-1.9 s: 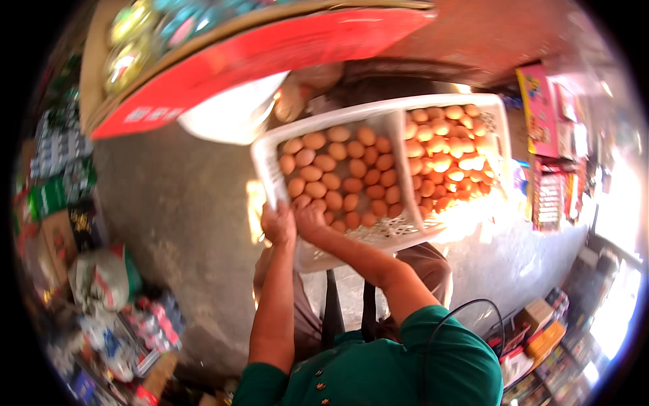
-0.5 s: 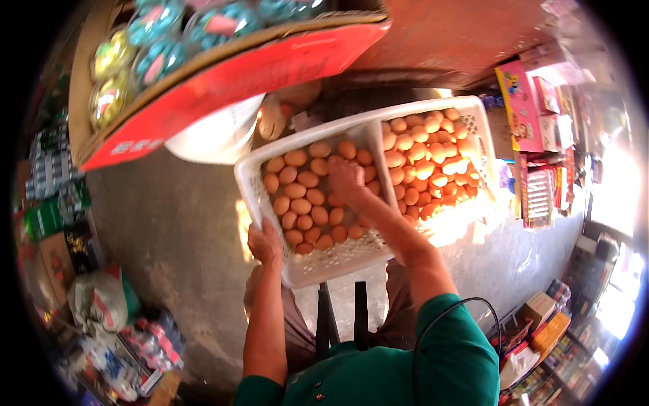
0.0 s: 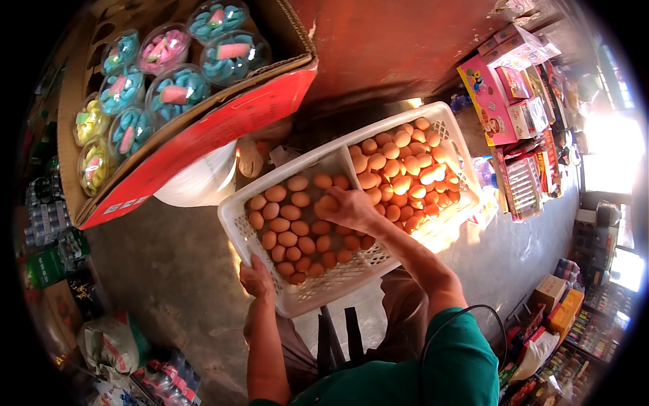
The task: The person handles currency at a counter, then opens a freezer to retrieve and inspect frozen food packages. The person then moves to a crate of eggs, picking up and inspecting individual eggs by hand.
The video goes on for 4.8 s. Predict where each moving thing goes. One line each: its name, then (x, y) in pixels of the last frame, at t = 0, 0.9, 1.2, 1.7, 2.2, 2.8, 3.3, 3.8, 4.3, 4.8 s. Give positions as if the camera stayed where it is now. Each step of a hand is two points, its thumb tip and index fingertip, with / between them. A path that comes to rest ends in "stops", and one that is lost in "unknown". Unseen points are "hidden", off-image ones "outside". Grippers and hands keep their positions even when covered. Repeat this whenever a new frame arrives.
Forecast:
brown egg: (327, 206) (429, 211) hidden hidden hidden hidden hidden hidden hidden hidden
brown egg: (256, 219) (256, 219) (256, 219) (256, 219) (256, 219) (260, 215) (294, 236) (437, 196) hidden hidden
right hand: (330, 206)/(333, 189) (423, 207)/(420, 202) (399, 245)/(395, 241) (332, 234)/(331, 229) (273, 222)/(270, 217) (259, 224)/(256, 216) (295, 245)/(294, 222) (429, 200)/(440, 186) (327, 213)/(323, 209) (268, 208)/(263, 203)

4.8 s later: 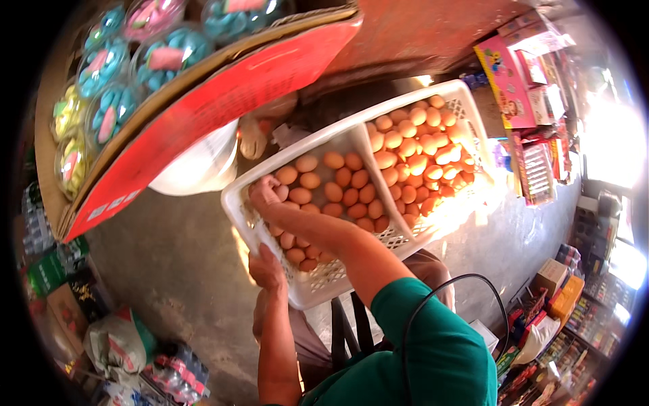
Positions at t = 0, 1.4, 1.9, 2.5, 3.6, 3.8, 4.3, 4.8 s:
brown egg: (268, 184) (433, 176) hidden hidden hidden hidden hidden hidden
brown egg: (286, 175) (286, 175) (286, 175) (286, 175) (294, 191) (386, 161) (447, 120) (446, 121)
right hand: (274, 191)/(268, 186) (425, 188)/(429, 179) (445, 196)/(447, 187) (334, 228)/(326, 221) (301, 196)/(295, 180) (384, 170)/(389, 156) (440, 128)/(455, 126) (444, 126)/(450, 128)

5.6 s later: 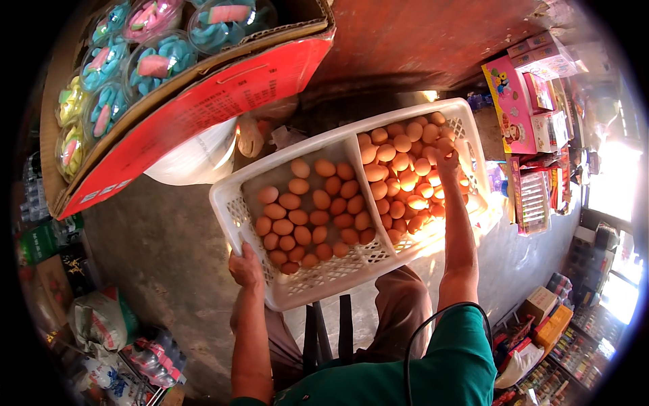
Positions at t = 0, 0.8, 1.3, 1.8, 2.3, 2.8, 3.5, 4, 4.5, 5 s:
brown egg: hidden (351, 235) (351, 235) (351, 235) (351, 235) (351, 235) (352, 233) (341, 227) (432, 219) hidden
right hand: (435, 149)/(450, 148) (396, 175)/(391, 165) (282, 243)/(281, 239) (269, 232)/(266, 225) (284, 244)/(281, 233) (347, 192)/(350, 188) (343, 251)/(345, 247) (343, 231)/(342, 219) (424, 223)/(433, 207) (358, 251)/(358, 228)

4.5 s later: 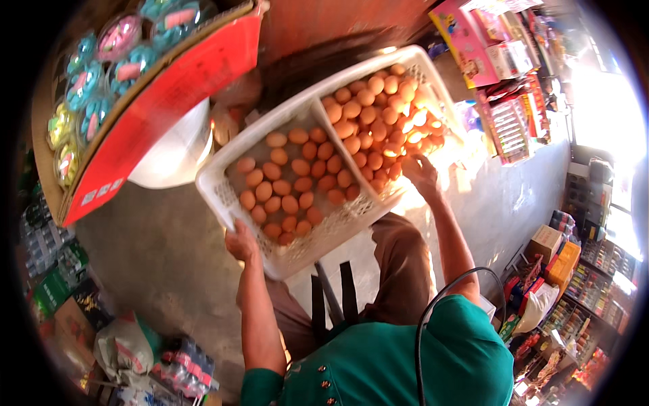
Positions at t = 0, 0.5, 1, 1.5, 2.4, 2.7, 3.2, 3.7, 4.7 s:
brown egg: hidden (334, 200) (400, 168) (372, 173) (383, 172) stops
right hand: (403, 170)/(409, 154) (342, 206)/(338, 185) (400, 172)/(407, 153) (380, 179)/(372, 170) (333, 202)/(334, 196) (329, 208)/(330, 206) (332, 198)/(338, 180) (337, 196)/(334, 180) (417, 197)/(418, 180)

